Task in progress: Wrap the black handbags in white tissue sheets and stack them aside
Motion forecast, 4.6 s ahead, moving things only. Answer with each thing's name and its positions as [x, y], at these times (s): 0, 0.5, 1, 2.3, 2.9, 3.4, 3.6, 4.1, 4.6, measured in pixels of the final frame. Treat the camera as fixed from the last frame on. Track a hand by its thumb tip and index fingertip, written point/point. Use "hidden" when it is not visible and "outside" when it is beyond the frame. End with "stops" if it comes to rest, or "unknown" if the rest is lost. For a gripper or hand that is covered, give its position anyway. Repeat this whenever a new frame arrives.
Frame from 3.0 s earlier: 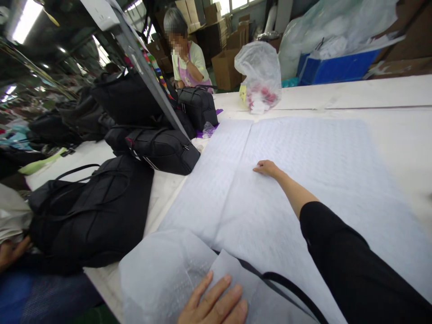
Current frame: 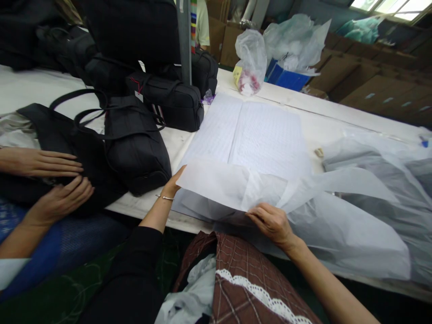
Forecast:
black handbag: [263, 212] [263, 212] [263, 212] [271, 222] [293, 233] [305, 241] [305, 240] [301, 231] [294, 230]
white tissue sheet: [263, 193] [265, 194] [272, 196] [273, 206] [286, 207] [300, 218] [296, 214] [289, 206] [281, 207]
left hand: [195, 172]/[198, 166] [203, 159]/[200, 163] unknown
right hand: [250, 214]/[250, 215] [250, 211]/[250, 213] [249, 211]/[251, 214] [302, 199]/[288, 191] [356, 196]/[351, 195] [390, 267]/[385, 261] [392, 263]/[387, 252] [355, 262]/[348, 257] [340, 209]/[341, 213]

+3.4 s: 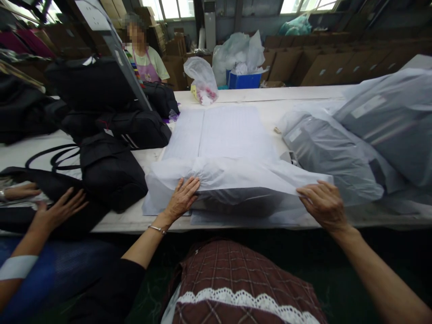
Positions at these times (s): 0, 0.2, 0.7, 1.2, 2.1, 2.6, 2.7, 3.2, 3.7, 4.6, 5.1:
black handbag: [233, 194] [235, 194] [240, 191] [240, 192] [244, 191] [227, 190] [223, 192] [212, 192] [207, 190] [207, 192] [224, 189]
white tissue sheet: [233, 180] [232, 179] [235, 177] [233, 180] [241, 180] [227, 179] [225, 180] [209, 180] [209, 179] [212, 180] [216, 178]
small piece of clear tape: hidden hidden hidden hidden hidden hidden [268, 234] [191, 193] [197, 188] hidden hidden
left hand: [194, 195]/[201, 183] [195, 194]/[201, 182] [196, 192]/[202, 182] [195, 192]/[204, 181] [195, 194]/[201, 182] [194, 196]/[199, 185] [192, 197]/[198, 187] [191, 198]/[198, 192] [189, 196]/[197, 190] [189, 196]/[198, 188] [208, 214]/[218, 210]
right hand: [301, 193]/[297, 189] [312, 191]/[307, 184] [308, 206]/[303, 204] [297, 169]/[298, 172] unknown

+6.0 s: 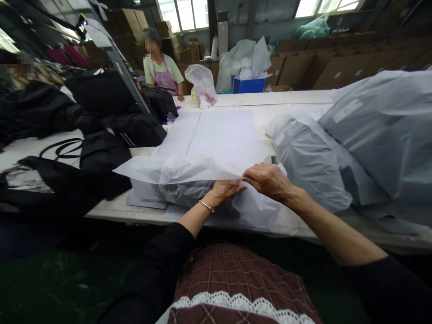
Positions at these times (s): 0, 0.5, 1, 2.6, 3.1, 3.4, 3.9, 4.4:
left hand: [244, 187]/[241, 180] [229, 194]/[224, 189] [217, 205]/[223, 197] [245, 175]/[245, 176] [244, 186]/[242, 190] [243, 193]/[242, 194] [243, 196]/[245, 195] [194, 178]/[200, 172]
right hand: [244, 179]/[246, 180] [244, 195]/[247, 197] [243, 196]/[243, 200] [264, 170]/[255, 178] unknown

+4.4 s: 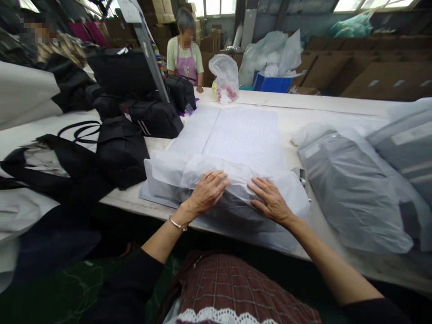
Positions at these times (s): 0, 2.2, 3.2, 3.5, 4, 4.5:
white tissue sheet: [229, 182] [228, 183] [227, 187] [224, 184] [216, 181] [217, 181]
small piece of clear tape: hidden [310, 198] [325, 231] [339, 223] [260, 207] [262, 205]
left hand: [224, 187]/[231, 181] [238, 201]/[244, 172] [240, 201]/[245, 174] stops
right hand: [253, 200]/[248, 185] [314, 195]/[310, 197] [321, 221]/[326, 231] [336, 232]/[336, 225] [260, 203]/[272, 205] [261, 201]/[281, 204]

